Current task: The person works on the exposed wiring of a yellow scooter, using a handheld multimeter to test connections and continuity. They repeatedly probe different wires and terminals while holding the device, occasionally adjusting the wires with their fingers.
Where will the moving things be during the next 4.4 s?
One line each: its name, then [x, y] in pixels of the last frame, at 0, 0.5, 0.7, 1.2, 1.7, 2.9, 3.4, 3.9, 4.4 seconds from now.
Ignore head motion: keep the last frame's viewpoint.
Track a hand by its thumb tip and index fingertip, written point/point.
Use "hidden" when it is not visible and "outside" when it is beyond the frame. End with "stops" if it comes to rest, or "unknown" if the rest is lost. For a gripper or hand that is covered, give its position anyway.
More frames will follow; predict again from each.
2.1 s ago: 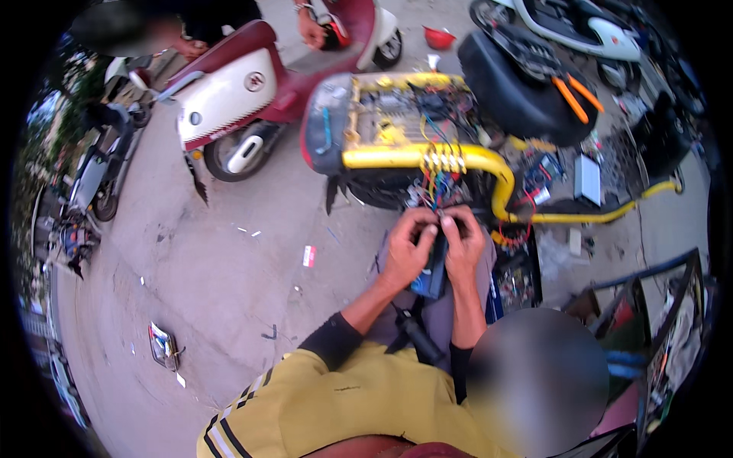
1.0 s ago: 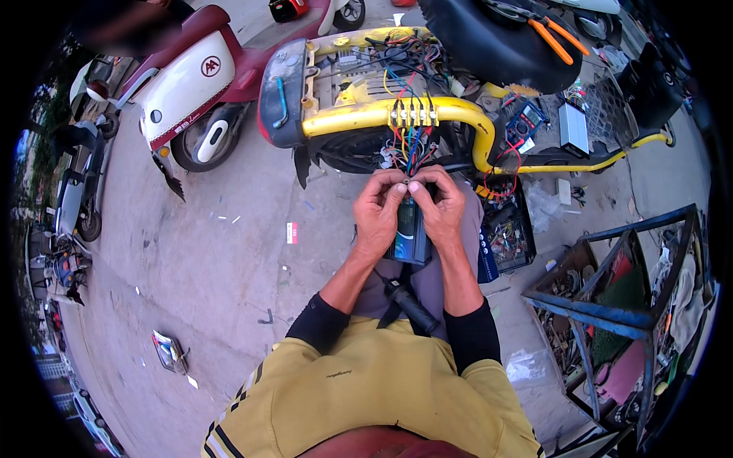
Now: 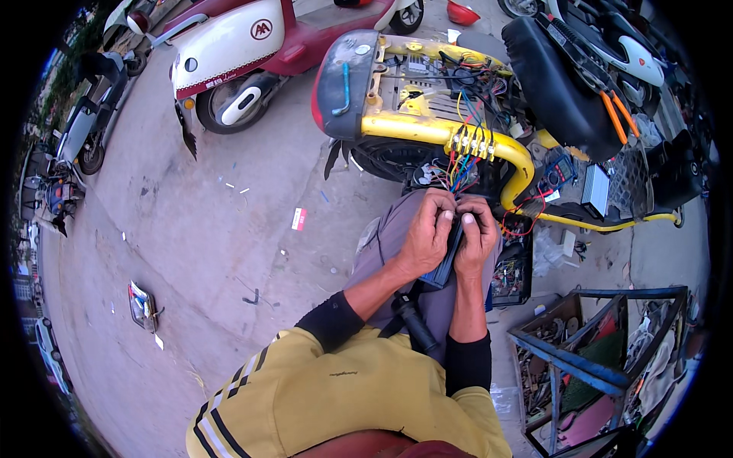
left hand: [448, 212]/[449, 208] [450, 217]/[452, 211] [450, 217]/[452, 211] [450, 220]/[451, 213] [450, 216]/[450, 213] [428, 204]/[433, 204] stops
right hand: [462, 216]/[461, 212] [463, 213]/[462, 213] [463, 213]/[463, 213] [462, 214]/[462, 214] [462, 213]/[461, 213] [469, 212]/[468, 211] [461, 206]/[472, 191] [457, 171]/[473, 172] [459, 169]/[470, 170]

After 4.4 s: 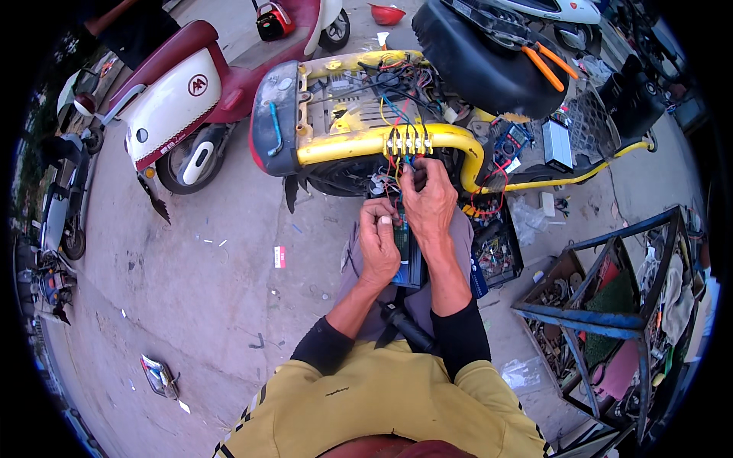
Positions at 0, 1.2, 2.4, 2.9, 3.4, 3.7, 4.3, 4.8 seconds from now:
right hand: [406, 170]/[417, 167] [408, 175]/[421, 171] [428, 180]/[431, 171] stops

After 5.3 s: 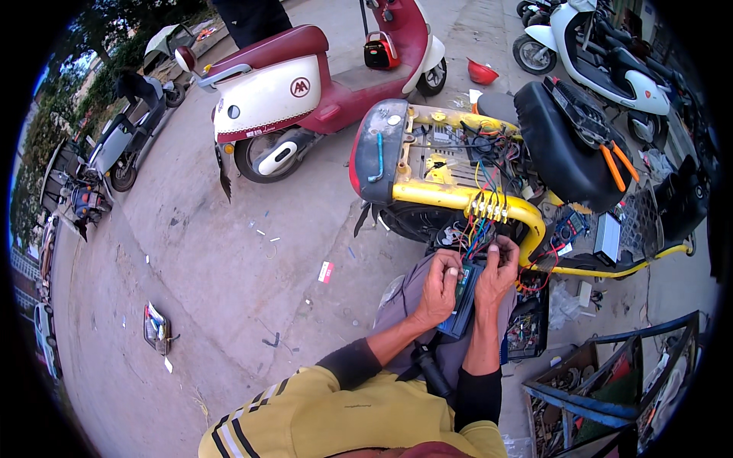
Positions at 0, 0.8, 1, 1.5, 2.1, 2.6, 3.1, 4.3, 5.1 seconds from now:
left hand: [454, 269]/[457, 268] [451, 267]/[455, 269] [451, 267]/[455, 269] [447, 272]/[450, 260] [437, 263]/[445, 246] [441, 265]/[446, 249] [440, 251]/[444, 245] [466, 266]/[468, 263] [468, 268]/[470, 265]
right hand: [496, 246]/[498, 238] [493, 246]/[496, 240] [493, 247]/[496, 239] [492, 245]/[495, 239] [468, 263]/[475, 254] [452, 267]/[461, 260] [444, 284]/[450, 277] [561, 252]/[562, 252] [555, 236]/[558, 232]

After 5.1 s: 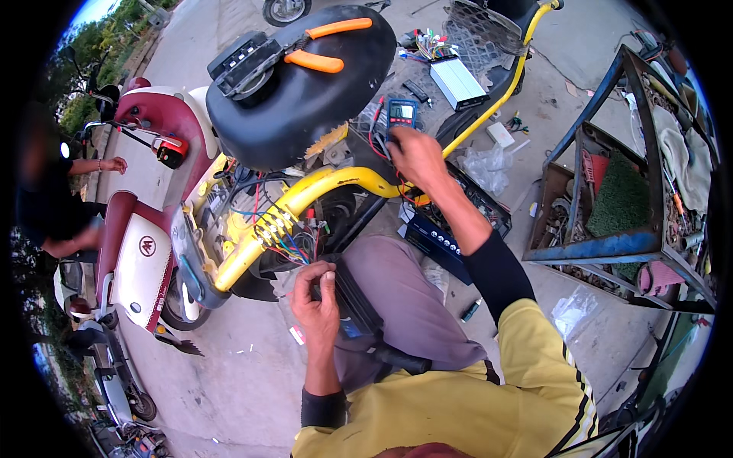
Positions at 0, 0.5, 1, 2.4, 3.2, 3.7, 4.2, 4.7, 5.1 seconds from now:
red multimeter probe: [377, 116] hidden hidden [326, 278] [325, 288] stops
black multimeter probe: hidden hidden hidden [361, 295] [351, 279] [320, 222] [307, 220] hidden hidden
left hand: [329, 273]/[327, 269] [330, 275]/[325, 271] [327, 282]/[321, 277] [295, 279]/[295, 267] [289, 282]/[292, 275] stops
right hand: [395, 144]/[396, 137] [377, 139]/[379, 131] [358, 124]/[358, 110] [364, 299]/[347, 287] [354, 289]/[335, 269] [318, 222]/[313, 209] [313, 224]/[305, 210] [313, 228]/[308, 212] [310, 229]/[308, 216]

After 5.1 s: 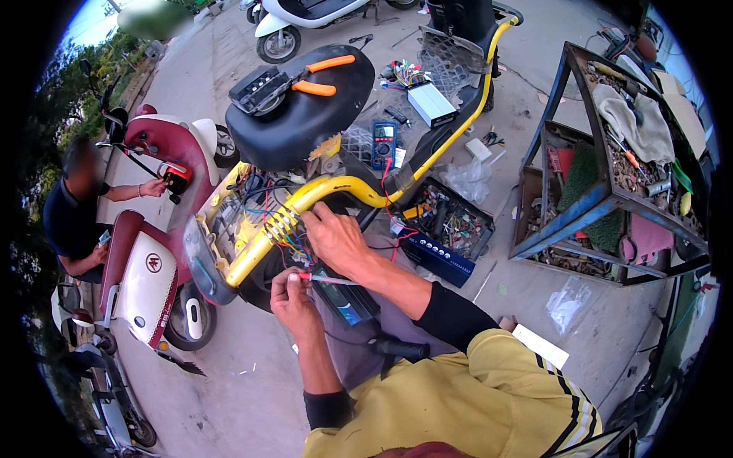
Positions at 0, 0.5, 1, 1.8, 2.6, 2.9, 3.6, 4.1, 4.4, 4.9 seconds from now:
red multimeter probe: [324, 279] [307, 279] [327, 273] [307, 273] [301, 273] [310, 260] [326, 267] [345, 263] [341, 268] [339, 261]
left hand: [292, 275]/[295, 273] [287, 277]/[290, 274] [278, 282]/[279, 275] [278, 283]/[280, 277] [281, 285]/[282, 280] [281, 281]/[283, 279] [289, 276]/[292, 275] [299, 268]/[303, 267] stops
right hand: [311, 229]/[309, 218] [305, 280]/[304, 259] [325, 282]/[325, 265] [301, 283]/[304, 269] [294, 283]/[303, 272] [299, 273]/[300, 263] [314, 277]/[308, 264] [327, 270]/[325, 260] [324, 274]/[321, 264] [324, 267]/[318, 254]

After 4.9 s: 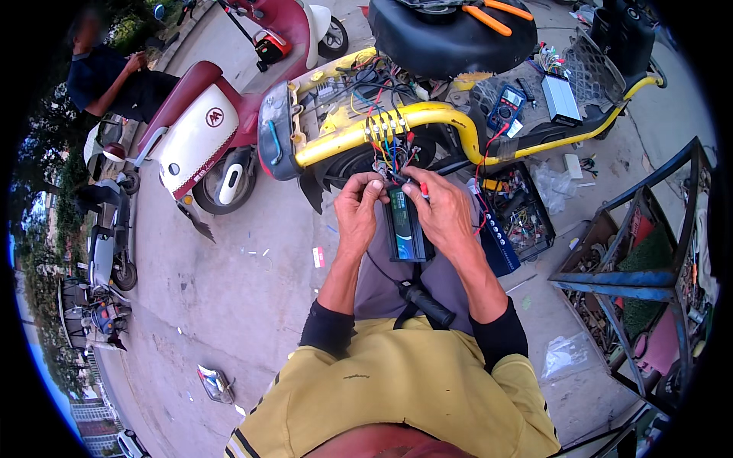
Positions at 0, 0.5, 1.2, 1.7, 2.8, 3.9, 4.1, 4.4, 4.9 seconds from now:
red multimeter probe: [425, 191] [429, 182] [399, 190] [399, 192] [400, 192] [403, 197] [414, 202] stops
black multimeter probe: hidden [420, 174] [420, 191] [417, 189] [422, 188] [421, 188] [433, 172] [418, 140] [414, 134]
right hand: [407, 189]/[407, 174] [424, 181]/[416, 167] [404, 197]/[410, 184] [403, 198]/[409, 184] [405, 197]/[410, 183] [410, 196]/[415, 183] [418, 176]/[422, 164] [421, 144]/[422, 138] [413, 135]/[416, 130]

